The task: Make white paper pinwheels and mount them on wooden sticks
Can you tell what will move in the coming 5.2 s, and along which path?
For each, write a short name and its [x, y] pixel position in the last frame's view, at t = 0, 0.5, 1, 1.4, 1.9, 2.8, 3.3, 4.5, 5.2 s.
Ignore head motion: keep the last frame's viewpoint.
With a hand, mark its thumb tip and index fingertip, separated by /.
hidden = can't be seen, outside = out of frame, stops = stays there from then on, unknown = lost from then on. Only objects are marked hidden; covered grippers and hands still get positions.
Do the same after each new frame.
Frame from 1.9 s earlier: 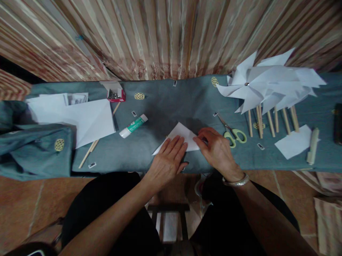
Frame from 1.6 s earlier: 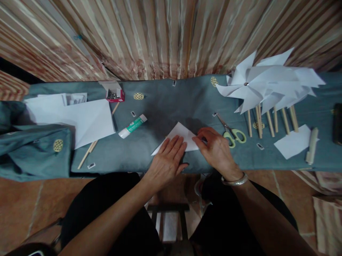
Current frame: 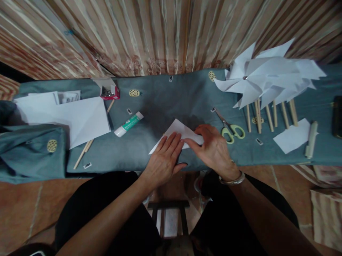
creased white paper square: [178, 132] [180, 135] [179, 138] [179, 137] [181, 140] [193, 132] [180, 121] [157, 100] [166, 102]
green-handled scissors: [227, 125] [227, 125] [227, 125] [227, 125] [227, 125] [227, 125] [225, 125] [202, 155] [200, 154]
left hand: [188, 168]/[184, 142] [184, 170]/[181, 144] [154, 178]/[153, 157] [160, 166]/[159, 145] [154, 155]/[154, 135] [182, 138]/[179, 140] [167, 130]/[165, 132] [143, 116]/[140, 115] [150, 118]/[148, 116]
right hand: [187, 139]/[193, 136] [191, 145]/[196, 132] [213, 142]/[210, 133] [197, 147]/[199, 133] [207, 145]/[206, 145] [197, 141]/[196, 133] [233, 134]/[233, 128] [208, 172]/[191, 162] [208, 172]/[189, 160]

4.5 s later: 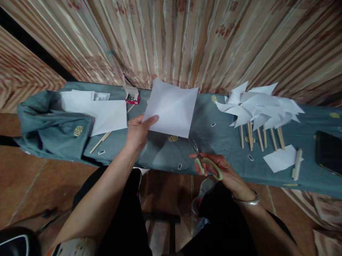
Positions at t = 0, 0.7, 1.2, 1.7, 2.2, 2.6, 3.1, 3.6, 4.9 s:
creased white paper square: [170, 108] [176, 111] [176, 111] [177, 115] [176, 115] [176, 113] [177, 114] [177, 114] [179, 116]
left hand: [159, 117]/[157, 116] [164, 119]/[162, 118] [164, 120]/[162, 118] [165, 121]/[163, 118] [164, 121]/[163, 120] [164, 120]/[162, 118] [165, 121]/[163, 118] [165, 121]/[163, 118] [166, 121]/[164, 123]
right hand: [202, 164]/[190, 159] [202, 164]/[188, 158] [201, 164]/[189, 158] [199, 165]/[189, 158] [199, 165]/[188, 159] [201, 165]/[189, 158] [199, 165]/[190, 158] [198, 166]/[190, 159] [195, 167]/[189, 159]

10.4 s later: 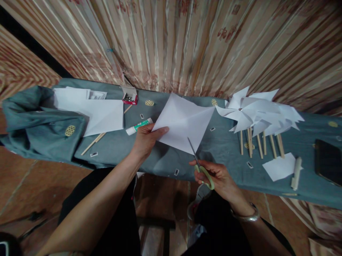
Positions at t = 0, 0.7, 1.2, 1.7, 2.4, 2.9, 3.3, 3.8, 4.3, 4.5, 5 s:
creased white paper square: [182, 122] [185, 124] [184, 124] [185, 124] [187, 127] [188, 128] [188, 128] [189, 129] stops
left hand: [169, 129]/[168, 128] [171, 130]/[169, 129] [171, 130]/[170, 129] [172, 131]/[171, 130] [173, 132]/[172, 131] [174, 133]/[173, 133] [174, 134]/[173, 133] [176, 135]/[174, 134] stops

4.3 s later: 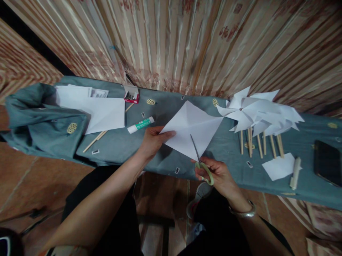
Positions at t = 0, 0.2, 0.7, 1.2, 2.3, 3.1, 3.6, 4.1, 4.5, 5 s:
creased white paper square: [190, 128] [191, 127] [192, 129] [192, 129] [193, 130] [187, 130] [191, 151] [209, 126] [190, 128] [172, 114]
green-handled scissors: [199, 159] [199, 159] [200, 159] [200, 158] [199, 160] [251, 146] [222, 150] [232, 135] [217, 137] [203, 158]
left hand: [176, 133]/[175, 132] [177, 133]/[175, 132] [178, 134]/[176, 134] [178, 135]/[176, 135] [178, 135]/[177, 134] [173, 134]/[171, 132] [184, 148]/[182, 140] [199, 150]/[197, 136] [191, 141]/[185, 131] [178, 126]/[171, 116]
right hand: [195, 170]/[191, 166] [196, 170]/[191, 165] [195, 169]/[192, 168] [195, 169]/[193, 169] [194, 171]/[191, 169] [237, 157]/[235, 145] [214, 155]/[217, 143] [218, 141]/[224, 133] [201, 145]/[207, 138] [197, 165]/[193, 159]

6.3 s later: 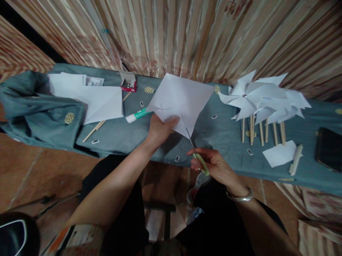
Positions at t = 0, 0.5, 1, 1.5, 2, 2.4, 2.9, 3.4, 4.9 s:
creased white paper square: [180, 102] [179, 103] [178, 102] [181, 104] [180, 104] [182, 107] [183, 107] [184, 108] [189, 112]
left hand: [180, 117]/[176, 114] [180, 117]/[175, 113] [179, 117]/[175, 113] [180, 119]/[176, 115] [180, 119]/[176, 115] [183, 121]/[178, 116] [183, 121]/[177, 115] [184, 122]/[178, 116] [187, 126]/[182, 119]

